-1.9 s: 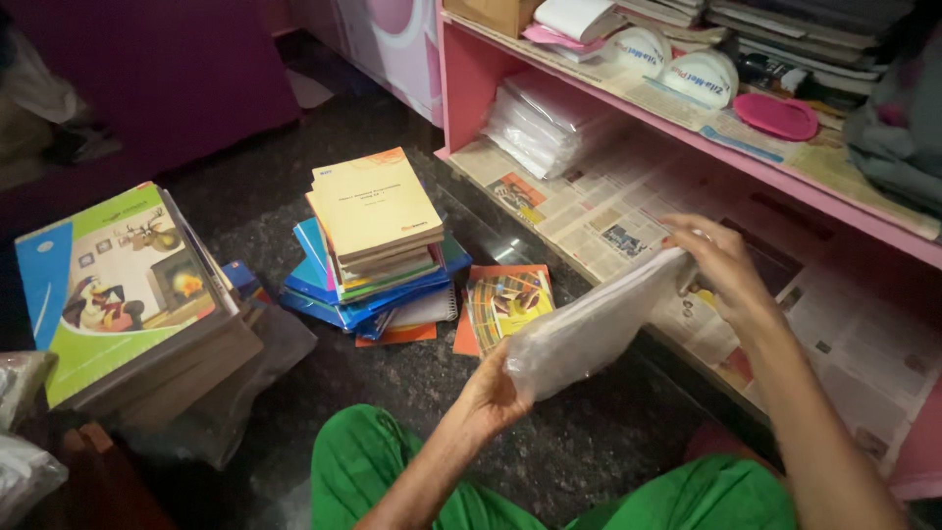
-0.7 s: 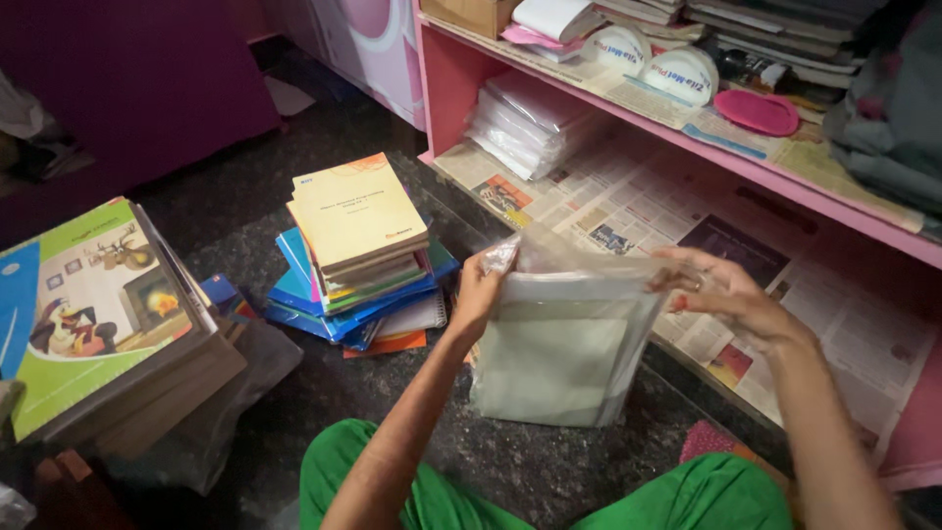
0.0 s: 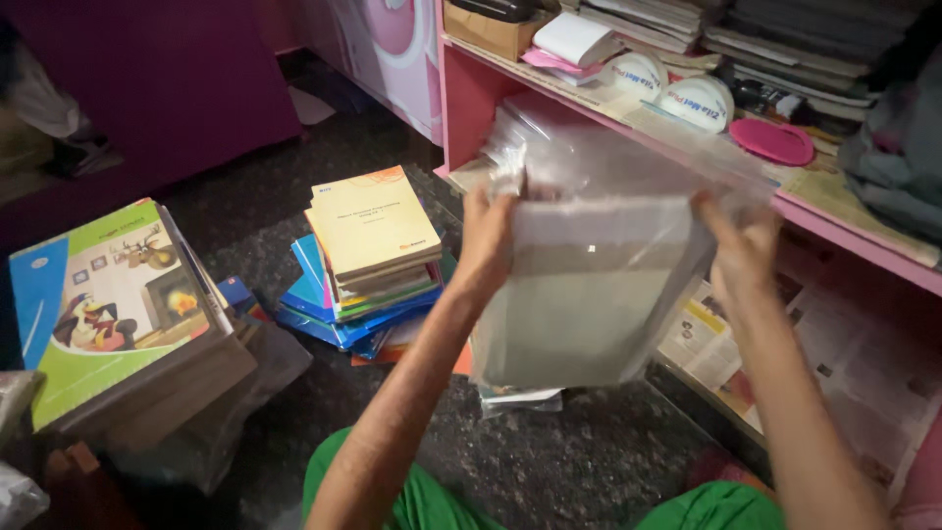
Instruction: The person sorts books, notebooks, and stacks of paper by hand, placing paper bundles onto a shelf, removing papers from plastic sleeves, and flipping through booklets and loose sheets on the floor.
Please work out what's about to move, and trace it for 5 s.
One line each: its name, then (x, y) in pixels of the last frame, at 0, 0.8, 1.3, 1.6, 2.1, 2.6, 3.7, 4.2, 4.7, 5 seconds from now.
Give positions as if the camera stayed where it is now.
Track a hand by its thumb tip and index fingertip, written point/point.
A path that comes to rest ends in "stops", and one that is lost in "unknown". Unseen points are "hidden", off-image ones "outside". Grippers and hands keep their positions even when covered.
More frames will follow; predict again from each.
white paper bundle in plastic sleeve: (589, 287) (578, 271) (572, 273) (568, 273) (563, 280) (577, 271) (533, 362) (553, 285) (586, 161) (559, 135)
left hand: (518, 187)/(540, 186) (541, 235)/(536, 196) (513, 241)/(529, 230) (483, 240)/(511, 244) (488, 247)/(506, 265) (526, 271)/(532, 298) (507, 369)/(512, 359) (487, 318)/(498, 299) (495, 255)/(492, 240) (491, 288)/(499, 278)
right hand: (700, 205)/(717, 193) (689, 201)/(686, 207) (674, 246)/(677, 218) (676, 244)/(678, 246) (615, 259)/(609, 206) (617, 268)/(629, 241) (612, 386)/(571, 410) (584, 378)/(570, 372) (613, 199)/(614, 192) (605, 143)/(604, 139)

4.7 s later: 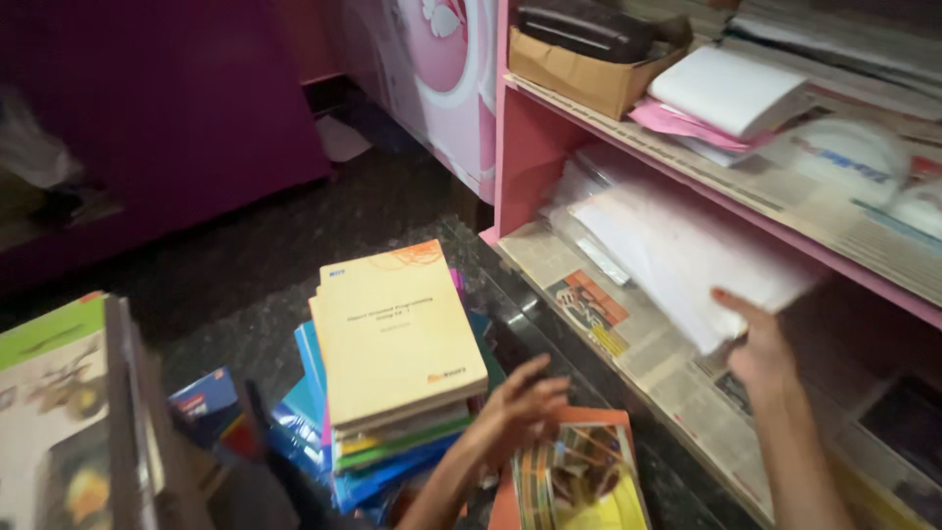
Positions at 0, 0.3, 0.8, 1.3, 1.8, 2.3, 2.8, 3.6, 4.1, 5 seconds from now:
white paper bundle in plastic sleeve: (692, 258) (639, 203) (633, 189) (642, 183) (619, 197) stops
left hand: (552, 397)/(546, 358) (542, 427)/(553, 402) (542, 404)/(551, 382) (533, 398)/(542, 377) (544, 410)/(550, 390) (544, 413)/(582, 405) outside/(674, 529) outside unknown
right hand: (720, 300)/(718, 286) (702, 211)/(699, 204) (697, 208)/(693, 198) (668, 220)/(692, 206) (670, 292)/(665, 298) (613, 415)/(586, 402) outside outside outside outside

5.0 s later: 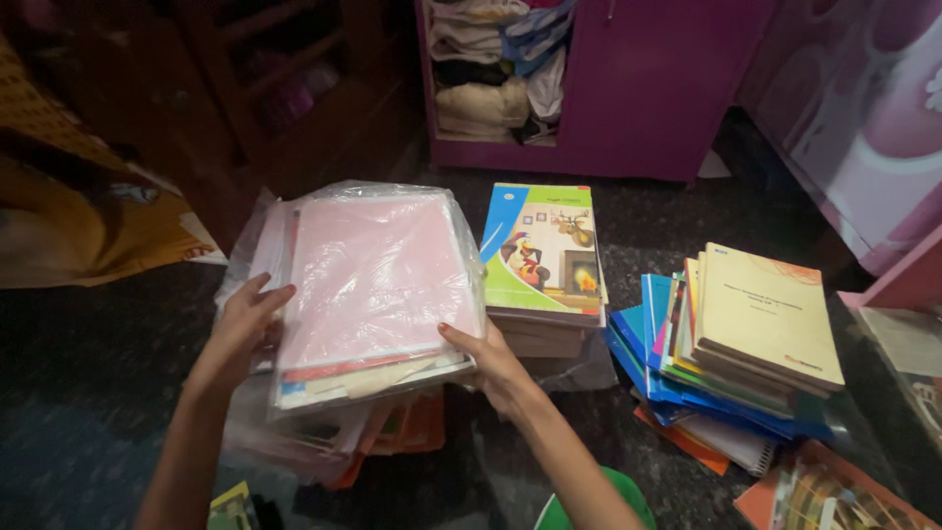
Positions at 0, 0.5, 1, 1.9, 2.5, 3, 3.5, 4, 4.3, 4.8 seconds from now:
clear plastic bag: (380, 291) (412, 275) (895, 346) outside outside outside outside outside outside outside
pink sheet with white border: (375, 280) (412, 267) (874, 398) outside outside outside outside outside outside outside
red SSS notebook and paper stack: (368, 383) (431, 417) (610, 473) outside outside outside outside outside outside outside
left hand: (287, 293)/(266, 280) (347, 268)/(347, 259) (792, 310)/(785, 298) outside outside outside outside outside outside outside
right hand: (449, 329)/(450, 317) (519, 350)/(521, 317) outside outside outside outside outside outside outside outside

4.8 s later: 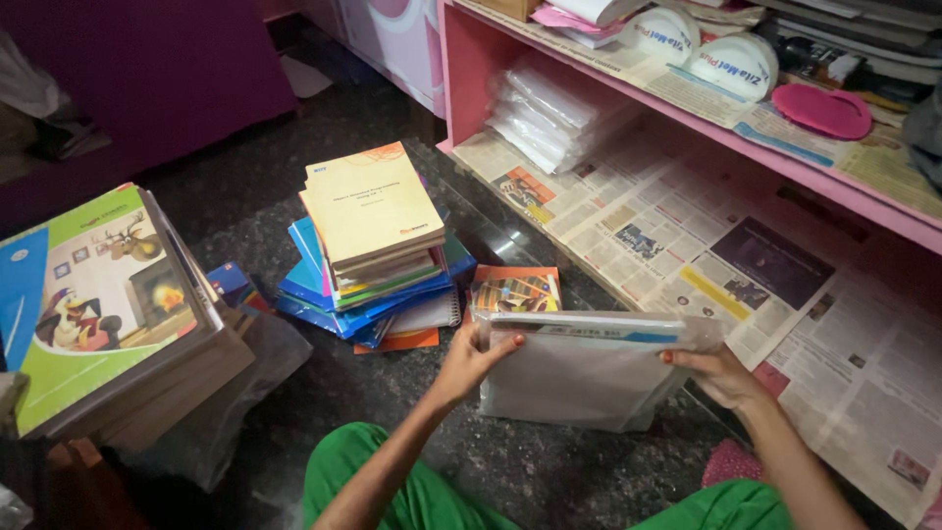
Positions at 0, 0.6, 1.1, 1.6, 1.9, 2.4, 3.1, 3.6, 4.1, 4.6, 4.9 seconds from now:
clear plastic bag: (577, 368) (575, 362) (594, 332) (564, 363) (542, 385) (577, 408) (583, 297) (465, 288) (492, 267) (438, 296) (495, 295)
pink sheet with white border: (571, 380) (569, 371) (573, 377) (561, 353) (562, 380) (600, 408) (575, 282) (601, 325) (764, 294) (822, 278) (729, 264)
red notebook with green and yellow back: hidden hidden hidden hidden hidden hidden (466, 200) (494, 267) (678, 194) (727, 158) (646, 138)
cream envelope: hidden hidden hidden hidden hidden hidden hidden hidden (626, 262) (691, 208) (600, 212)
red SSS notebook and paper stack: (581, 330) (578, 313) (580, 326) (583, 275) (581, 295) (577, 328) (697, 325) (716, 349) (679, 334) (717, 302) (639, 320)
left hand: (519, 341)/(521, 335) (513, 324)/(516, 320) (528, 256)/(530, 215) (536, 259)/(538, 222) (573, 276)/(572, 243) (559, 269)/(548, 236) (426, 240)/(451, 256) (336, 228)/(355, 241) (371, 287)/(370, 284) (328, 335)/(321, 314) (402, 321)/(401, 315)
right hand: (671, 360)/(662, 336) (652, 344)/(668, 306) (718, 278)/(712, 247) (609, 296)/(613, 277) (583, 287)/(587, 276) (615, 373)/(617, 330) (671, 293)/(669, 293) (683, 328)/(672, 322) (856, 352)/(840, 339) (866, 357)/(837, 337) (810, 346)/(779, 330)

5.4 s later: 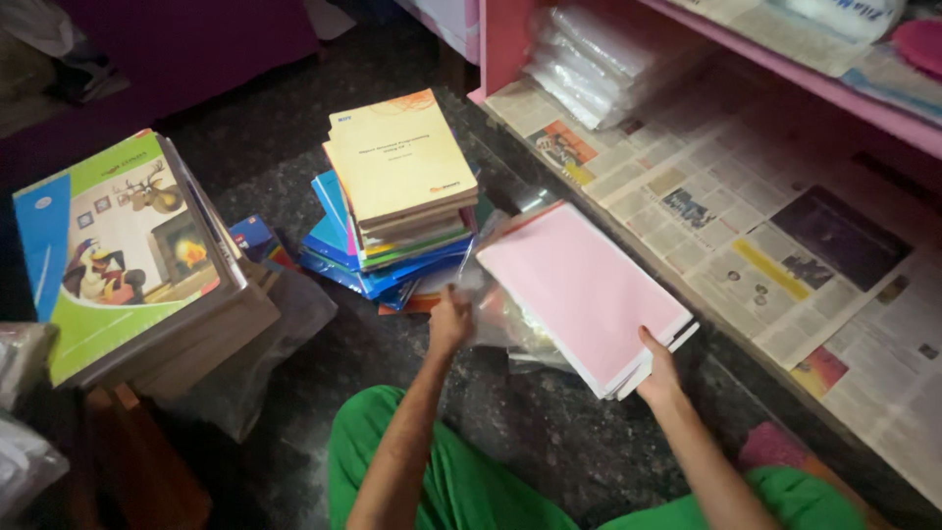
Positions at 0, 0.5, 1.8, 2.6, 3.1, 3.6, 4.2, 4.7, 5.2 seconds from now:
pink sheet with white border: (584, 294) (582, 279) (587, 230) (850, 212) stops
red notebook with green and yellow back: (527, 221) (536, 211) hidden (594, 275) (585, 274) (601, 176) (619, 231) (680, 271) (692, 302)
red SSS notebook and paper stack: (626, 375) (616, 384) (588, 205) stops
left hand: (467, 301)/(453, 284) (531, 294)/(513, 284) (504, 244)/(505, 242) (530, 290)/(493, 256) (539, 309)/(508, 267) (541, 310)/(511, 271) (569, 227)/(577, 236) (572, 252)/(585, 272) (610, 293)/(622, 299)
right hand: (645, 325)/(638, 315) (622, 345)/(660, 316) (638, 291)/(643, 266) (692, 274)/(681, 280) (584, 326)/(592, 256) (648, 222)/(653, 201) (654, 266)/(655, 248) (655, 296)/(642, 281) (627, 326)/(615, 312)

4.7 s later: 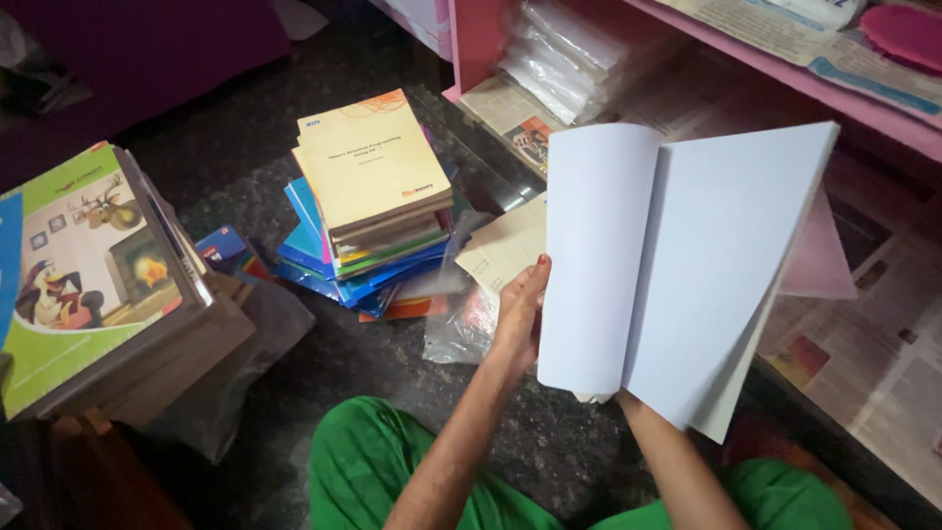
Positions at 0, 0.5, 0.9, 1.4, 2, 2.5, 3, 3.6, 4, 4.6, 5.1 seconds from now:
red notebook with green and yellow back: (655, 272) (670, 302) (642, 293) (635, 297) (645, 299) (646, 297) (607, 282) (799, 254) stops
cream envelope: (508, 247) (508, 247) (508, 247) (508, 247) (508, 247) (508, 247) (508, 247) (534, 264) (518, 261) (539, 252) (550, 241)
left hand: (544, 258)/(559, 277) (586, 297)/(599, 303) (560, 281)/(570, 305) (564, 280)/(572, 300) (563, 283)/(575, 308) (566, 285)/(579, 307) (553, 290)/(538, 268) (519, 321)/(507, 301) (508, 308)/(483, 288) (513, 275)/(514, 258) (541, 271)/(537, 242)
right hand: (632, 298)/(620, 283) (606, 329)/(595, 315) (591, 327)/(584, 314) (590, 329)/(587, 314) (600, 328)/(601, 311) (597, 330)/(600, 312) (651, 311)/(660, 272) (770, 315)/(800, 295) (561, 304)/(583, 265) (582, 273)/(596, 248) (602, 275)/(612, 255)

